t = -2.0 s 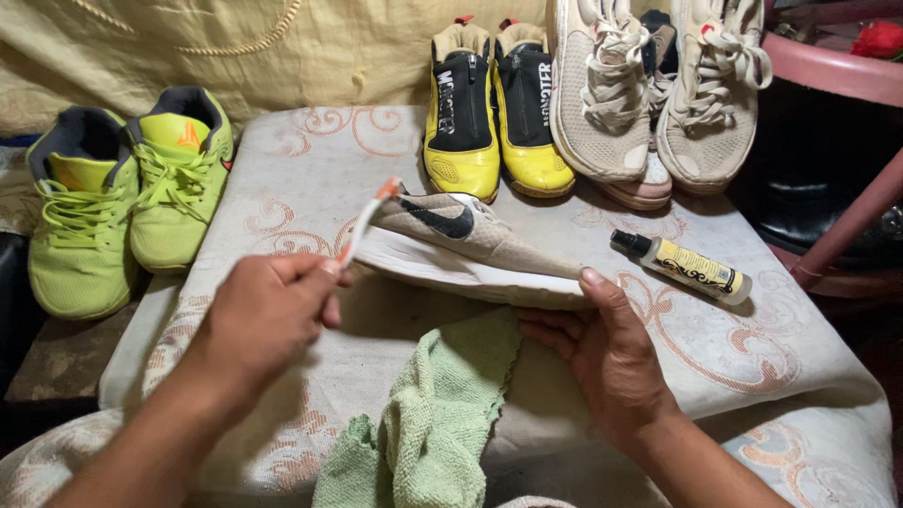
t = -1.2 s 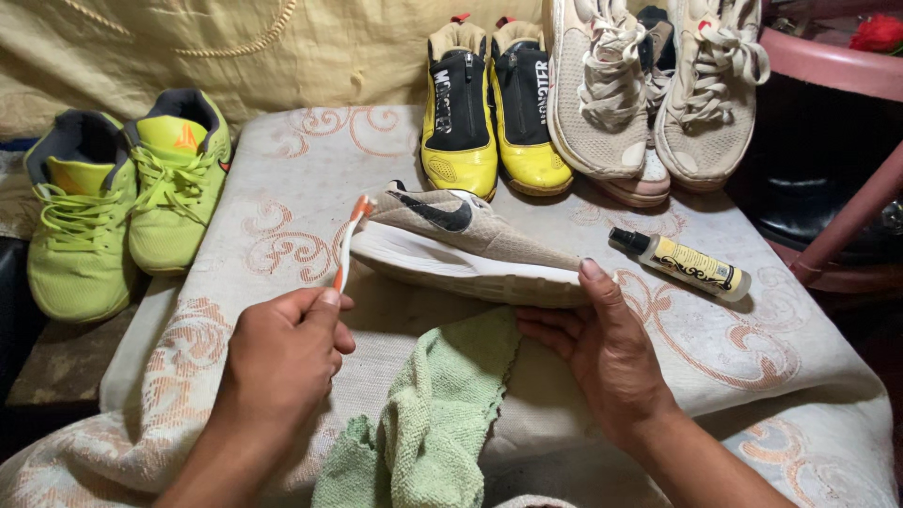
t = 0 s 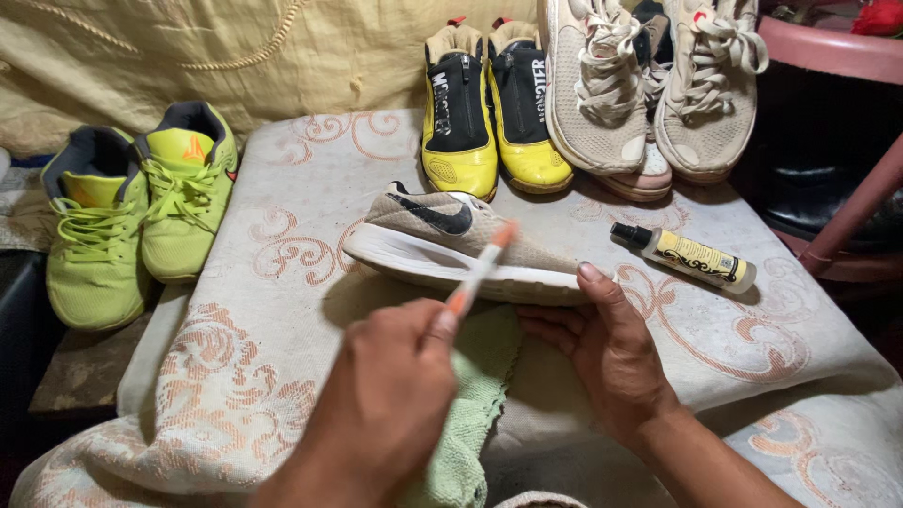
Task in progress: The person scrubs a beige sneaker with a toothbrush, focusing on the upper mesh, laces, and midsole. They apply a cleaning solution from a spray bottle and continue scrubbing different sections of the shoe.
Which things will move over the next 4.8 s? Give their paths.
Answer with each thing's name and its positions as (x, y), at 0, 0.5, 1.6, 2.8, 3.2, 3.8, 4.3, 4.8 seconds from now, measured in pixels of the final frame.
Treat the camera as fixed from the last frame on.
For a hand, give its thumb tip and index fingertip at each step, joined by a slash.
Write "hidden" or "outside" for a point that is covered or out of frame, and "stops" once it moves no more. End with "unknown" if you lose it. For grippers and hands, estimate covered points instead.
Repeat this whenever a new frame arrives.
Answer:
beige sneaker with black swoosh: (463, 248) (471, 227) (458, 236) (464, 247) (464, 249) (460, 247) stops
white and orange toothbrush: (461, 298) (453, 277) (481, 305) (370, 249) (355, 249) (367, 254) (351, 250) (355, 254)
left hand: (436, 332)/(451, 355) (433, 310)/(447, 341) (446, 331)/(454, 351) (367, 249)/(363, 271) (347, 263)/(351, 280) (363, 269)/(367, 290) (344, 262)/(350, 296) (354, 268)/(360, 281)
right hand: (588, 271)/(541, 271) (576, 254)/(542, 252) (536, 309)/(536, 263) (566, 277)/(524, 275) (568, 275)/(528, 278) (567, 272)/(527, 278) (567, 269)/(525, 276) (571, 260)/(529, 267)

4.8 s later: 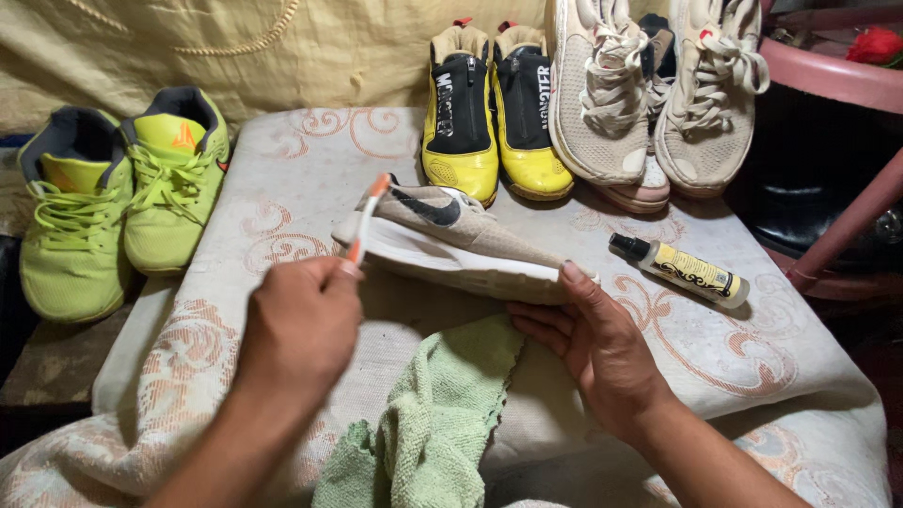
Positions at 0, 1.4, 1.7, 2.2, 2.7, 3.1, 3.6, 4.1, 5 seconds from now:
beige sneaker with black swoosh: (454, 247) (457, 241) (455, 241) (453, 241) (452, 242) (454, 242) (456, 240) (456, 242) (430, 275)
white and orange toothbrush: (353, 251) (388, 290) (448, 307) (447, 303) (455, 300) (451, 292) (368, 249) (376, 260) (289, 289)
left hand: (351, 266)/(356, 279) (387, 295)/(394, 314) (440, 314)/(440, 337) (441, 308)/(437, 341) (445, 308)/(433, 347) (428, 316)/(436, 351) (366, 251)/(364, 288) (364, 280)/(377, 308) (283, 300)/(305, 321)
right hand: (572, 268)/(527, 272) (572, 267)/(531, 272) (570, 270)/(525, 275) (567, 275)/(526, 280) (567, 278)/(527, 279) (566, 274)/(525, 278) (566, 266)/(528, 264) (539, 276)/(532, 235) (507, 307)/(501, 335)

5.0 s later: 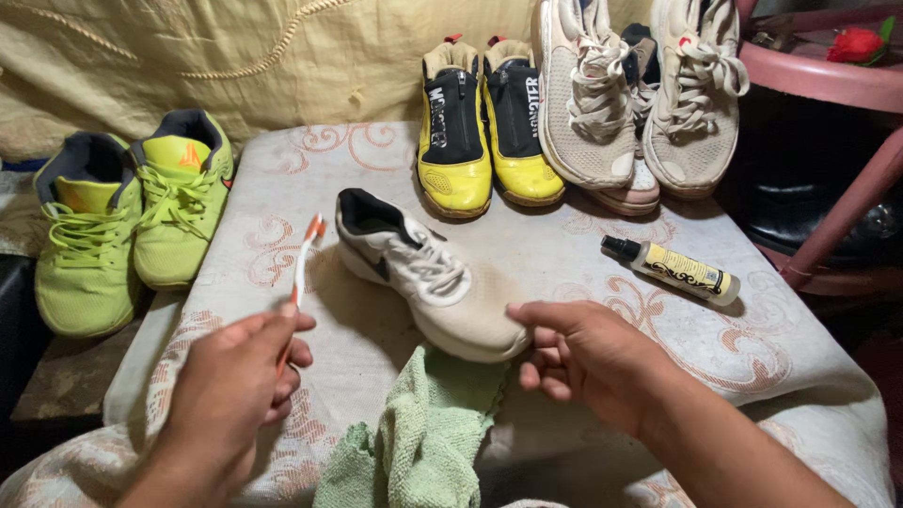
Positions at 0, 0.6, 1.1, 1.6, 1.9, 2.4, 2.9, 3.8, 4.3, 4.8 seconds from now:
beige sneaker with black swoosh: (430, 279) (496, 94) (509, 67) (510, 71) (519, 59) (520, 68) (533, 53) (562, 65) stops
white and orange toothbrush: (295, 296) (322, 333) (362, 331) (363, 318) stops
beige knit sneaker with orange heel tab: (587, 96) (587, 96) (587, 96) (587, 96) (587, 96) (588, 88) (602, 80) (636, 67) (624, 60) (622, 58)
left hand: (289, 308)/(311, 327) (318, 350)/(337, 369) (350, 320)/(333, 340) (508, 167)/(502, 196) (502, 168)/(502, 183) (496, 173)/(501, 174) (502, 166)/(510, 163) (532, 159)/(534, 165) (531, 155)/(528, 172) (527, 157)/(509, 139)
right hand: (506, 309)/(502, 337) (544, 177)/(531, 188) (532, 150)/(520, 162) (522, 184)/(515, 192) (614, 160)/(613, 182) (613, 169)/(613, 186) (629, 176)/(622, 183) (667, 149)/(652, 161) (654, 140)/(647, 159) (641, 143)/(651, 160)

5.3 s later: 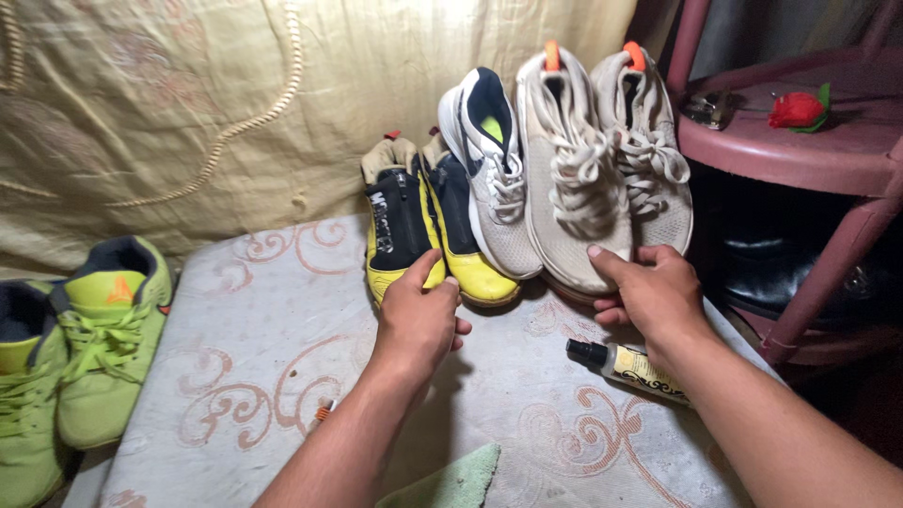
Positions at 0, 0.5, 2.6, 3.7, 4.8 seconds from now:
beige sneaker with black swoosh: hidden hidden hidden (478, 494) outside
spray bottle with yellow label: (635, 370) (635, 370) (635, 370) (635, 370) (623, 402)
beige knit sneaker with orange heel tab: (576, 172) outside stops
left hand: (450, 285)/(437, 250) (433, 363)/(416, 327) outside outside outside
right hand: (596, 255)/(619, 261) (648, 307)/(661, 329) outside/(744, 493) outside/(541, 473) (631, 448)/(640, 408)

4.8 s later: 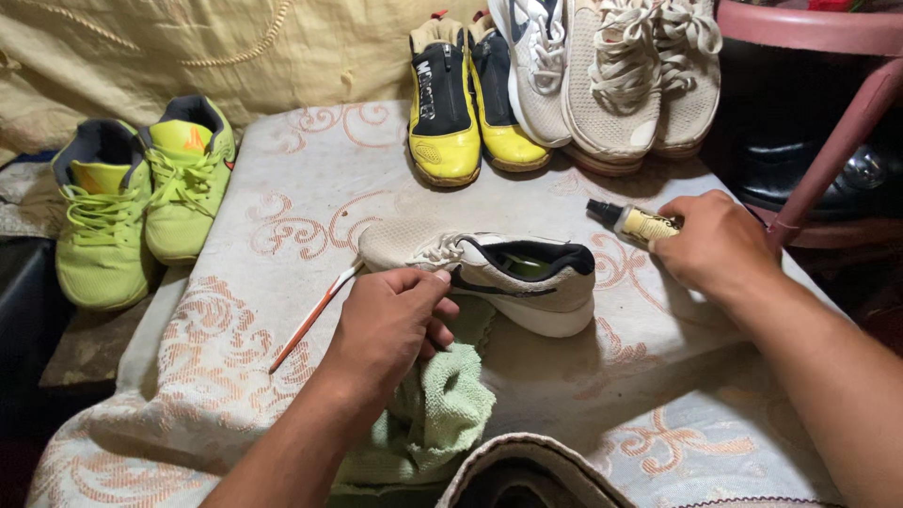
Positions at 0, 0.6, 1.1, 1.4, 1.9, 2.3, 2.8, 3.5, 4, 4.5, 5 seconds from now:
beige sneaker with black swoosh: (487, 271) (511, 281) (511, 281) (499, 280) (514, 235) (509, 246) (507, 251) (502, 254) (511, 250) (541, 257) (520, 247)
spray bottle with yellow label: (649, 229) (579, 189) (427, 278) (389, 302) (358, 301) (340, 299) (322, 278) (372, 279) (457, 273) (480, 271) (506, 268)
left hand: (445, 275)/(455, 301) (456, 209)/(480, 235) (408, 229)/(443, 249) (362, 215)/(425, 248) (331, 192)/(385, 254) (300, 173)/(350, 263) (311, 168)/(324, 226) (377, 162)/(382, 244) (450, 154)/(438, 250) (562, 176)/(510, 288) (489, 182)/(440, 285)
right hand: (653, 250)/(664, 226) (583, 206)/(578, 211) (522, 287)/(557, 218) (533, 319)/(552, 271) (618, 229)/(573, 227) (610, 238)/(571, 245) (607, 244)/(574, 250) (604, 246)/(569, 249) (621, 237)/(564, 241) (632, 233)/(562, 232) (630, 235)/(572, 230)

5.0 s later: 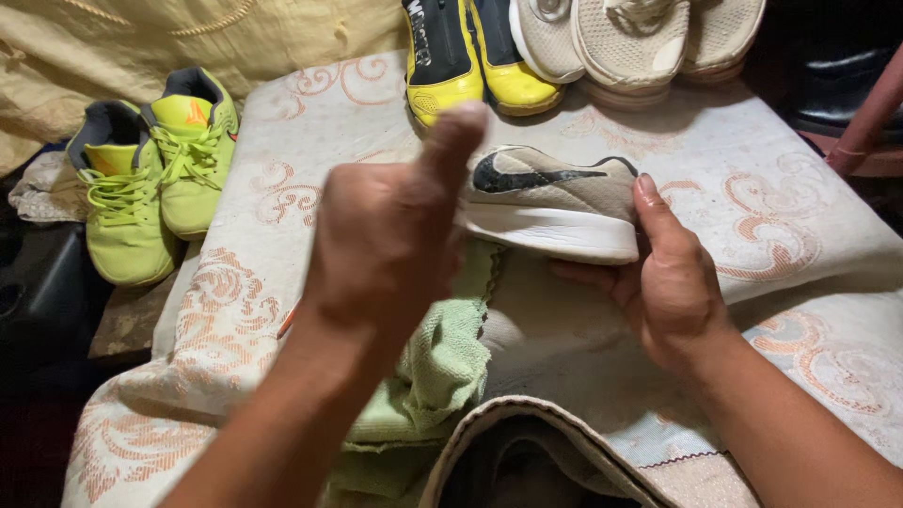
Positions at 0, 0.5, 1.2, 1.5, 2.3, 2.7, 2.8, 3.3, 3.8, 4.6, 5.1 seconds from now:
beige sneaker with black swoosh: (522, 202) (500, 207) (507, 205) (508, 208) stops
white and orange toothbrush: (286, 325) (286, 325) (286, 325) (311, 262) (277, 270) (274, 285) (293, 296) (259, 288) (252, 277) (296, 286) (272, 263)
spray bottle with yellow label: (459, 219) (279, 261) (356, 299) (359, 288) stops
left hand: (454, 122)/(418, 248) (260, 133)/(298, 207) (380, 272)/(358, 278) (330, 259)/(317, 259) (337, 286)/(354, 289) (343, 295)/(362, 298) (360, 303)/(379, 307) (319, 294)/(343, 294) (310, 277)/(331, 274) (344, 308)/(357, 298) (317, 279)/(330, 267)
right hand: (646, 176)/(581, 178) (617, 182)/(560, 195) (622, 178)/(575, 192) (622, 181)/(571, 190) (608, 192)/(558, 207) (610, 192)/(559, 206) stops

